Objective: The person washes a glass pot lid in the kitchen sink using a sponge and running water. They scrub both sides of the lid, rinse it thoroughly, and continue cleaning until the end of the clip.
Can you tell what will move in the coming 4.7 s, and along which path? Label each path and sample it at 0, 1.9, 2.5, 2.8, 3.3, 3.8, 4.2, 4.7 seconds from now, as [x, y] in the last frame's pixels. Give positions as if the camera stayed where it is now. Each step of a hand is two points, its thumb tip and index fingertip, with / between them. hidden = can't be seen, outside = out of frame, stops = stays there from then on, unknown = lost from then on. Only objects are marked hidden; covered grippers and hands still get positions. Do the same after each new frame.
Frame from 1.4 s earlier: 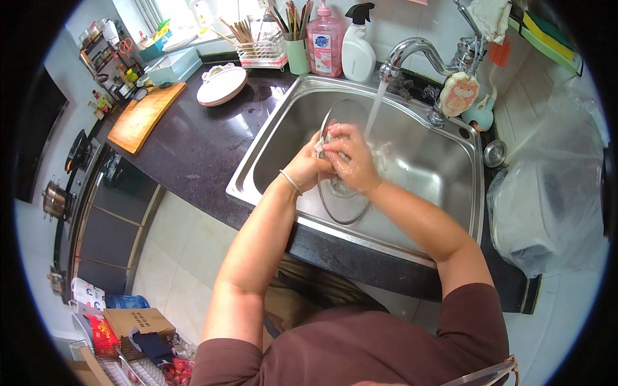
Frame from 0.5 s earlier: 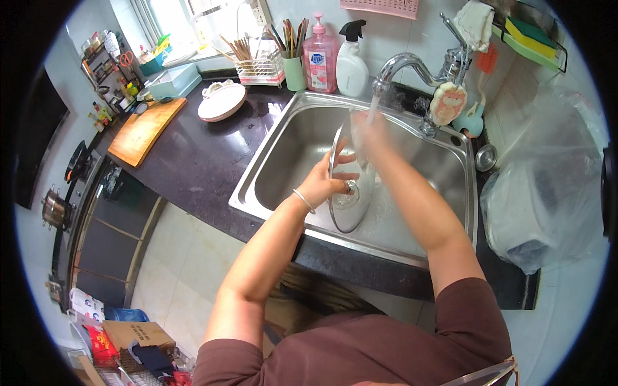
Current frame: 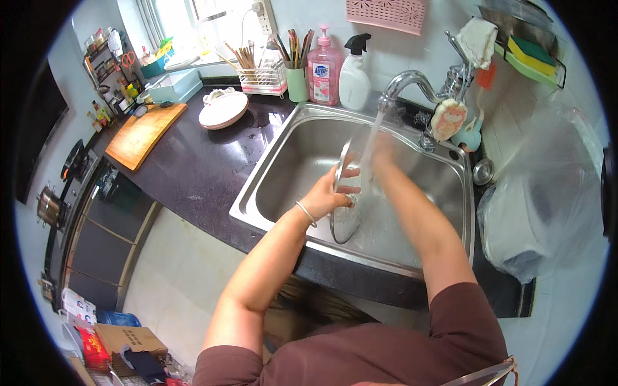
glass pot lid: [353, 183] [336, 194] [332, 197] [331, 201] [331, 196] stops
whitish dishcloth: [371, 159] [410, 102] [326, 173] [315, 183] [327, 74] [321, 49] [316, 43] [315, 44]
chrome faucet lever: [457, 46] [438, 55] stops
left hand: [343, 201]/[346, 156] [320, 174]/[318, 161] [320, 170]/[320, 162] [319, 170]/[316, 166] [306, 165]/[311, 168] [314, 167]/[318, 170] stops
right hand: [362, 136]/[365, 138] [403, 85]/[398, 70] [317, 145]/[314, 155] [314, 175]/[311, 154] [334, 54]/[323, 57] [335, 33]/[330, 41] [332, 26]/[320, 33] [319, 29]/[322, 35]

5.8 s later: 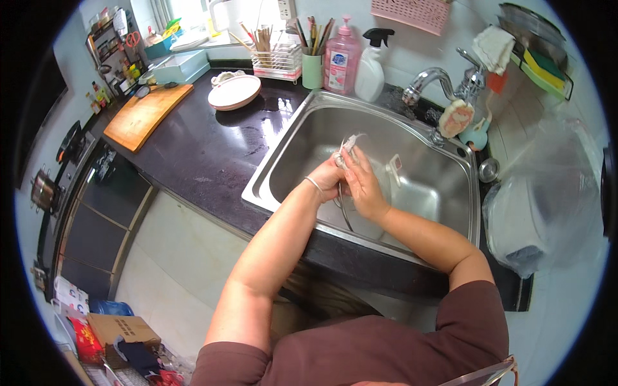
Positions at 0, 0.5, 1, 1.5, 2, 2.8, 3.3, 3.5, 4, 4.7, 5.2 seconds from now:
glass pot lid: [365, 189] [361, 182] [364, 177] [368, 178] [373, 177] [355, 176] [366, 177] [374, 173] [367, 177] [355, 178] [353, 171]
whitish dishcloth: [347, 149] [337, 134] [349, 140] [357, 140] [388, 133] [352, 130] [366, 136] [388, 132] [367, 125] [344, 141] [358, 174]
left hand: [351, 179]/[354, 151] [350, 186]/[351, 147] [349, 183]/[352, 138] [353, 185]/[357, 143] [361, 192]/[369, 144] [350, 188]/[350, 145] [364, 190]/[371, 150] [369, 195]/[378, 148] [361, 193]/[368, 149] [349, 186]/[353, 149] [351, 168]/[343, 138]
right hand: [350, 172]/[346, 149] [348, 150]/[345, 129] [357, 152]/[352, 137] [363, 151]/[363, 141] [388, 124]/[387, 124] [350, 149]/[356, 126] [363, 132]/[361, 130] [389, 114]/[387, 118] [372, 108]/[369, 104] [351, 160]/[345, 138] [362, 166]/[362, 154]

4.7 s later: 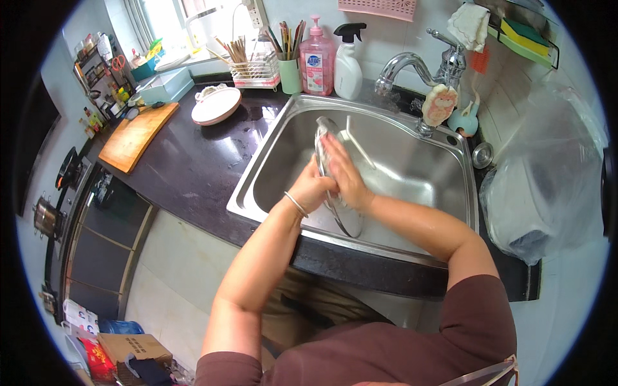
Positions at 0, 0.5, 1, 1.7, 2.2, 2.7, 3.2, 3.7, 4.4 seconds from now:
glass pot lid: [339, 179] [337, 172] [328, 172] [334, 185] [353, 180] [367, 180] [363, 185] stops
whitish dishcloth: [323, 143] [347, 175] [321, 148] [333, 140] [340, 134] [342, 150] [361, 139] [353, 138] [377, 142]
left hand: [333, 188]/[335, 149] [334, 169]/[324, 139] [328, 180]/[322, 144] [336, 176]/[339, 158] [342, 176]/[344, 155] [330, 152]/[334, 168] [322, 147]/[326, 168] [318, 148]/[323, 169] [356, 176]/[328, 173]
right hand: [333, 161]/[325, 139] [349, 166]/[348, 154] [324, 150]/[321, 133] [294, 151]/[311, 151] [321, 107]/[334, 121] [349, 161]/[346, 149] [370, 149]/[364, 141] [358, 147]/[357, 141] [372, 150]/[368, 149]

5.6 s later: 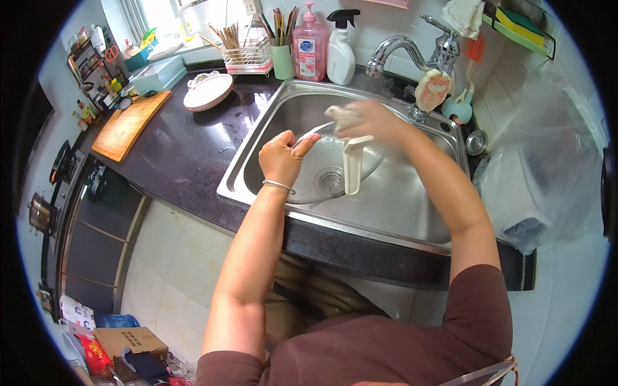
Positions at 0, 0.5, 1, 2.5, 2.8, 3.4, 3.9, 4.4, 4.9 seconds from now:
glass pot lid: [330, 162] [326, 158] [315, 159] [327, 157] [327, 158] [332, 162] [327, 154] [321, 158] [321, 155]
whitish dishcloth: [345, 118] [364, 111] [319, 147] [364, 125] [351, 121] [358, 128] [359, 117] [324, 141] [340, 130]
left hand: [319, 138]/[290, 154] [313, 134]/[290, 147] [304, 131]/[290, 141] [295, 121]/[292, 141] [291, 124]/[289, 143] [325, 130]/[314, 142] [310, 119]/[309, 140] [303, 116]/[312, 138] [326, 154]/[320, 141]
right hand: [340, 136]/[343, 126] [355, 121]/[356, 118] [314, 153]/[319, 130] [355, 109]/[355, 112] [340, 116]/[345, 114] [343, 123]/[352, 115] [356, 118]/[354, 103] [317, 135]/[322, 124] [319, 107]/[326, 102]

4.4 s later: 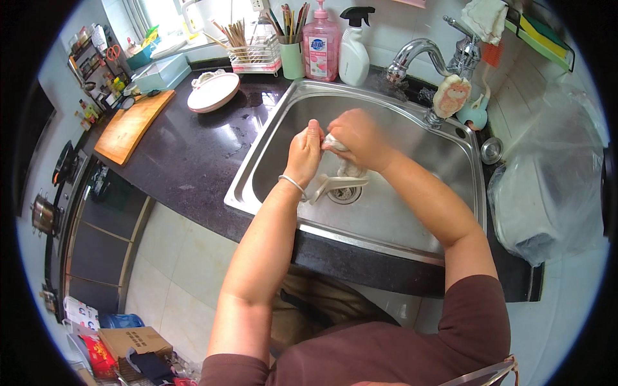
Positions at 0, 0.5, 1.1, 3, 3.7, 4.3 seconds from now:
glass pot lid: [334, 166] [334, 163] [330, 167] [329, 172] [334, 163] [320, 159]
whitish dishcloth: [338, 150] [353, 137] [327, 140] [331, 146] [335, 134] [336, 157]
left hand: [315, 122]/[324, 144] [338, 162]/[332, 147] [330, 162]/[330, 150] [335, 167]/[332, 161] [329, 148]/[328, 138] [296, 124]/[305, 134]
right hand: [330, 143]/[336, 131] [331, 112]/[338, 106] [316, 120]/[322, 113] [313, 140]/[329, 135] [324, 106]/[332, 93] [319, 161]/[335, 141]

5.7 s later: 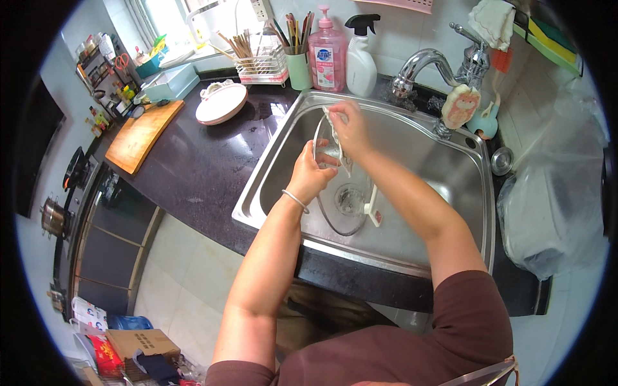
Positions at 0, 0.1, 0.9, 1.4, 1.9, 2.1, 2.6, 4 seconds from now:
glass pot lid: [343, 176] [342, 176] [351, 172] [349, 175] [355, 172] [346, 171] [340, 174] [333, 177]
whitish dishcloth: [336, 135] [332, 137] [366, 130] [370, 132] [384, 128] [374, 131] [352, 135] [336, 149]
left hand: [336, 171]/[327, 143] [335, 172]/[326, 144] [344, 178]/[346, 150] [349, 178]/[353, 153] [353, 175]/[358, 154] [342, 171]/[342, 158] [341, 173]/[339, 161] [333, 161]/[330, 158]
right hand: [332, 119]/[331, 114] [327, 131]/[328, 127] [362, 108]/[360, 107] [355, 109]/[357, 110] [380, 96]/[379, 108] [361, 102]/[364, 114] [342, 110]/[337, 110] [332, 123]/[327, 105]

